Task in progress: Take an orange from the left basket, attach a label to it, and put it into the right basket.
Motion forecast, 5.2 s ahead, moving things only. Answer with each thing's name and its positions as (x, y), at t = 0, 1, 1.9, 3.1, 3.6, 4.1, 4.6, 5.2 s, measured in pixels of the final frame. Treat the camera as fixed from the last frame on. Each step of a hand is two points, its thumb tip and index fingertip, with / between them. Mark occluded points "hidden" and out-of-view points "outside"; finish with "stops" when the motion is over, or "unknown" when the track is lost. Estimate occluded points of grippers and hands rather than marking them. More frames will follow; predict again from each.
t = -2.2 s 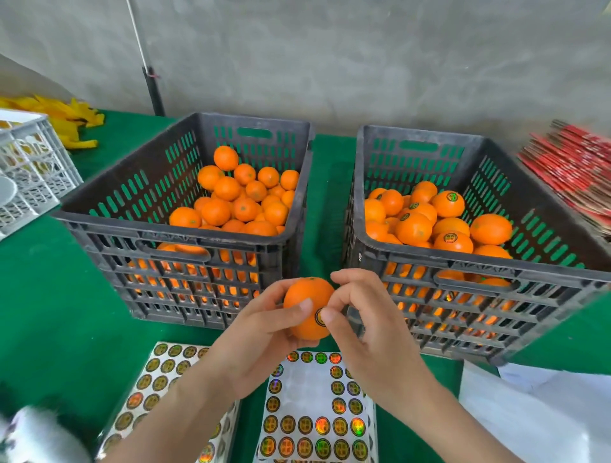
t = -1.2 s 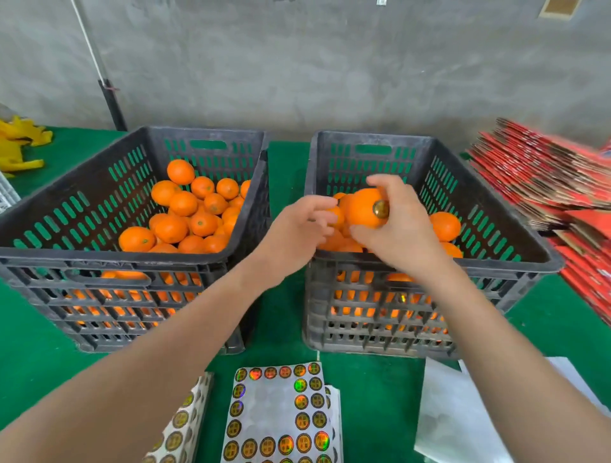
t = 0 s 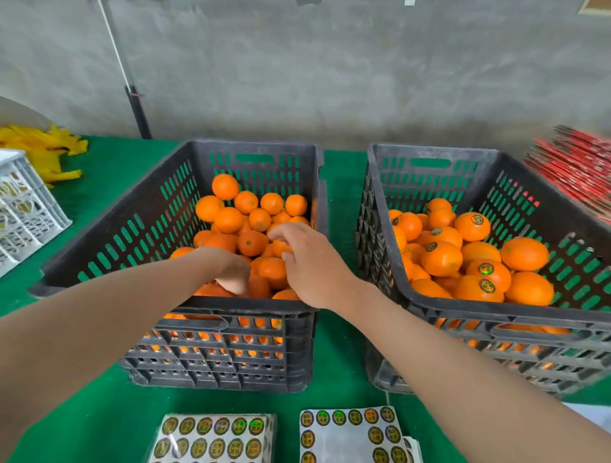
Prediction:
orange: hidden (358, 333) (358, 394) (361, 398) (361, 399) (430, 341) (485, 318) (529, 300)
partly used sticker sheet: (351, 441) (351, 441) outside outside stops
round holographic sticker: hidden hidden hidden (413, 436) (403, 445) (487, 391) hidden hidden
left hand: (244, 295)/(237, 287) (418, 404)/(364, 318) (389, 418)/(363, 394) (394, 412)/(385, 387) (386, 402)/(385, 391) (449, 317)/(471, 337) (472, 270)/(474, 269) (271, 248)/(276, 250)
right hand: (287, 253)/(267, 233) (383, 409)/(381, 311) (380, 437)/(379, 429) (409, 426)/(413, 439) (395, 431)/(400, 428) (439, 415)/(480, 339) (520, 298)/(539, 295) (312, 268)/(298, 256)

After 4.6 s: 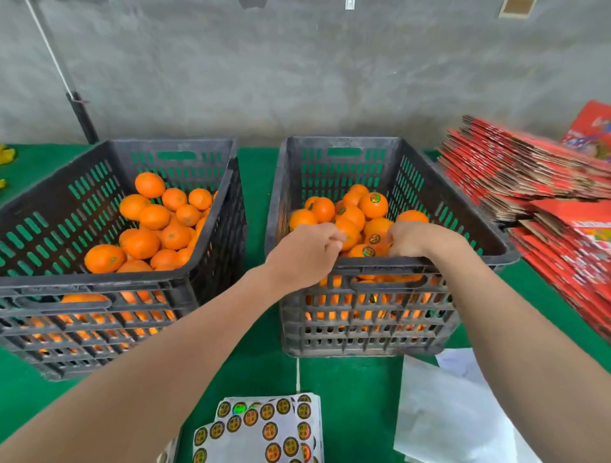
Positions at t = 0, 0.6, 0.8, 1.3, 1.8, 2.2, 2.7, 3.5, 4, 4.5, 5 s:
orange: (355, 277) (409, 262) stops
orange: hidden hidden hidden (142, 234) (210, 280) (250, 373) (229, 403) (245, 363) (260, 367) (253, 374) (247, 370)
partly used sticker sheet: (246, 437) (246, 437) (246, 437) (246, 437) (246, 437) (246, 437) outside outside outside (244, 437) (244, 437)
round holographic sticker: hidden hidden hidden hidden hidden hidden hidden (268, 394) (269, 407) (283, 385) (257, 372)
left hand: (334, 235)/(343, 236) (164, 233)/(172, 235) (140, 267)/(139, 269) (144, 261)/(148, 218) (210, 307)/(209, 244) (262, 362)/(256, 362) (241, 399)/(235, 398) (241, 349)/(267, 346) (266, 349)/(277, 354) (256, 381)/(274, 359) (247, 377)/(273, 350)
right hand: (390, 258)/(399, 253) (181, 242)/(170, 233) (172, 247)/(168, 242) (172, 249)/(171, 226) (191, 302)/(219, 250) (249, 405)/(257, 353) (280, 407)/(282, 396) (270, 400)/(270, 386) (276, 407)/(275, 410) (282, 382)/(281, 390) (254, 368)/(256, 372)

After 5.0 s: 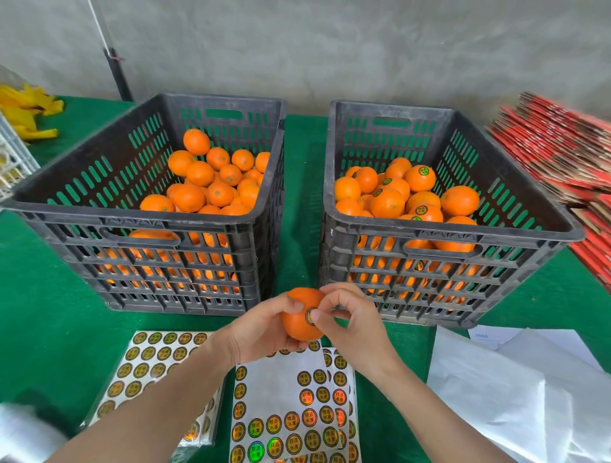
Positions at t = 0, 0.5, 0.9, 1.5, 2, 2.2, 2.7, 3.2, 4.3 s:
orange: (304, 313) (348, 269) (388, 197) (384, 206) stops
orange: hidden hidden hidden hidden (214, 232) (218, 228) (229, 167) (282, 296) (292, 300)
partly used sticker sheet: (284, 403) (284, 403) (284, 403) (284, 403) (284, 403) (284, 403) (284, 403) (284, 403) (288, 379)
round holographic sticker: (312, 316) (363, 285) (390, 186) hidden hidden hidden hidden hidden hidden
left hand: (310, 316)/(322, 301) (356, 268)/(357, 252) (346, 192)/(366, 184) (255, 163)/(264, 162) (234, 230)/(216, 219) (225, 236)/(223, 219) (240, 176)/(244, 163) (298, 319)/(282, 284) (300, 299)/(309, 302)
right hand: (308, 313)/(312, 316) (317, 300)/(341, 233) (377, 208)/(386, 170) (278, 160)/(273, 145) (234, 178)/(223, 162) (240, 175)/(226, 160) (231, 197)/(246, 152) (285, 322)/(297, 293) (306, 342)/(302, 323)

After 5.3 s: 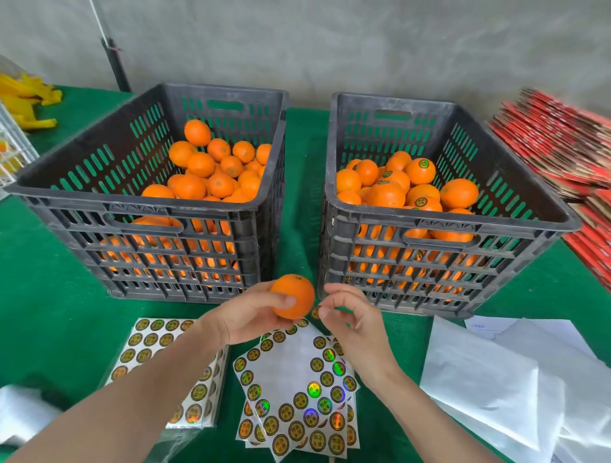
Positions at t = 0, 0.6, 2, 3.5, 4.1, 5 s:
orange: (292, 296) (301, 299) (416, 180) stops
orange: hidden hidden hidden (310, 291) (311, 310) (309, 302)
partly used sticker sheet: (294, 380) (294, 380) (294, 380) (292, 386) (310, 381) (285, 372)
round holographic sticker: (317, 312) (307, 305) hidden hidden hidden hidden
round holographic sticker: hidden hidden hidden hidden (334, 346) (329, 309)
left hand: (300, 313)/(312, 293) (307, 288)/(327, 289) (218, 152)/(231, 152) (319, 289)/(325, 276) (328, 321)/(321, 311) (315, 283)/(325, 290)
right hand: (317, 310)/(313, 311) (302, 299)/(311, 250) (246, 152)/(238, 130) (319, 332)/(313, 334) (329, 351)/(325, 337) (330, 306)/(329, 302)

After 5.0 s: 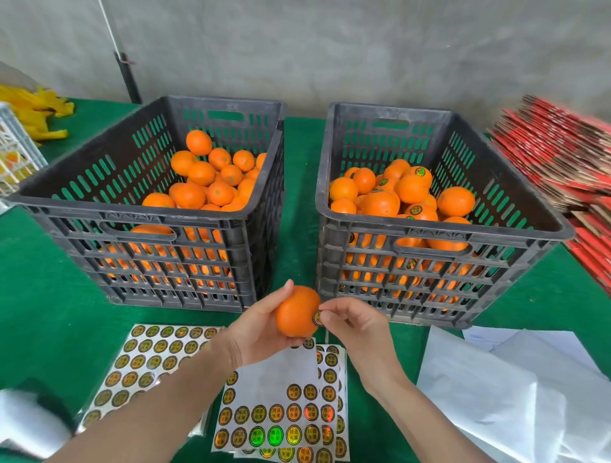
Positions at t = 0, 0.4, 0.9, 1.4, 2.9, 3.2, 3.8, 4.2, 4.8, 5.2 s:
orange: (298, 311) (299, 313) (319, 285) (372, 166) (357, 184) stops
orange: hidden hidden hidden hidden (227, 168) (187, 160) (283, 289) (261, 331) (283, 315) (284, 300)
partly used sticker sheet: (270, 396) (270, 396) (270, 396) (270, 396) (270, 396) (270, 396) (270, 396) (270, 396) (285, 384) (274, 360)
round holographic sticker: (318, 318) (310, 313) (333, 300) hidden (345, 181) stops
left hand: (301, 292)/(317, 299) (305, 289)/(319, 297) (329, 273)/(330, 256) (359, 194)/(362, 186) (219, 186)/(242, 156) (184, 195)/(204, 139) (297, 306)/(281, 265) (277, 330)/(262, 316) (299, 320)/(293, 318) (296, 300)/(294, 309)
right hand: (319, 315)/(316, 311) (307, 309)/(303, 309) (295, 312)/(313, 254) (364, 175)/(377, 146) (246, 154)/(233, 137) (253, 155)/(243, 145) (273, 310)/(290, 278) (300, 341)/(310, 320) (309, 332)/(306, 330) (305, 331)/(309, 307)

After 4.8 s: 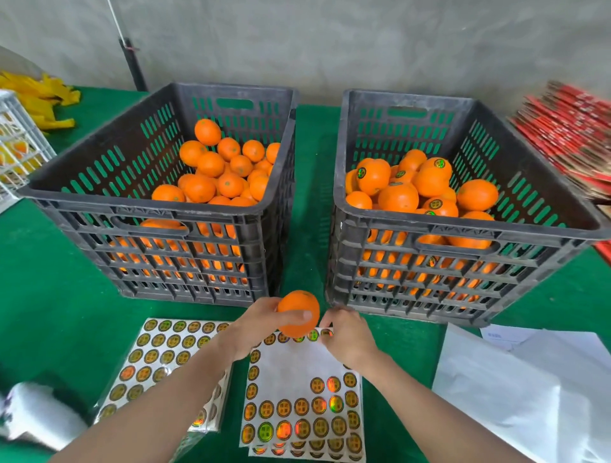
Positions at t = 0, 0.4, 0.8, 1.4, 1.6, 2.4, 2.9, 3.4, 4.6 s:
orange: (298, 313) (300, 297) (304, 298) (304, 319) (305, 299) (312, 299) (310, 294) (337, 262) (461, 167)
partly used sticker sheet: (301, 385) (294, 362) (291, 368) (290, 386) (294, 387) stops
round holographic sticker: hidden hidden (322, 342) (334, 326) (339, 320) (321, 306) (315, 297) (339, 272) (459, 159)
left hand: (315, 318)/(308, 315) (313, 299)/(309, 307) (319, 300)/(311, 303) (316, 334)/(309, 314) (314, 307)/(319, 297) (318, 298)/(325, 284) (321, 302)/(322, 282) (348, 277)/(348, 236) (376, 186)/(371, 191)
right hand: (323, 328)/(320, 326) (320, 330)/(324, 305) (319, 350)/(314, 331) (330, 338)/(331, 334) (338, 320)/(338, 316) (320, 302)/(319, 298) (328, 300)/(332, 282) (339, 269)/(343, 224) (357, 116)/(355, 93)

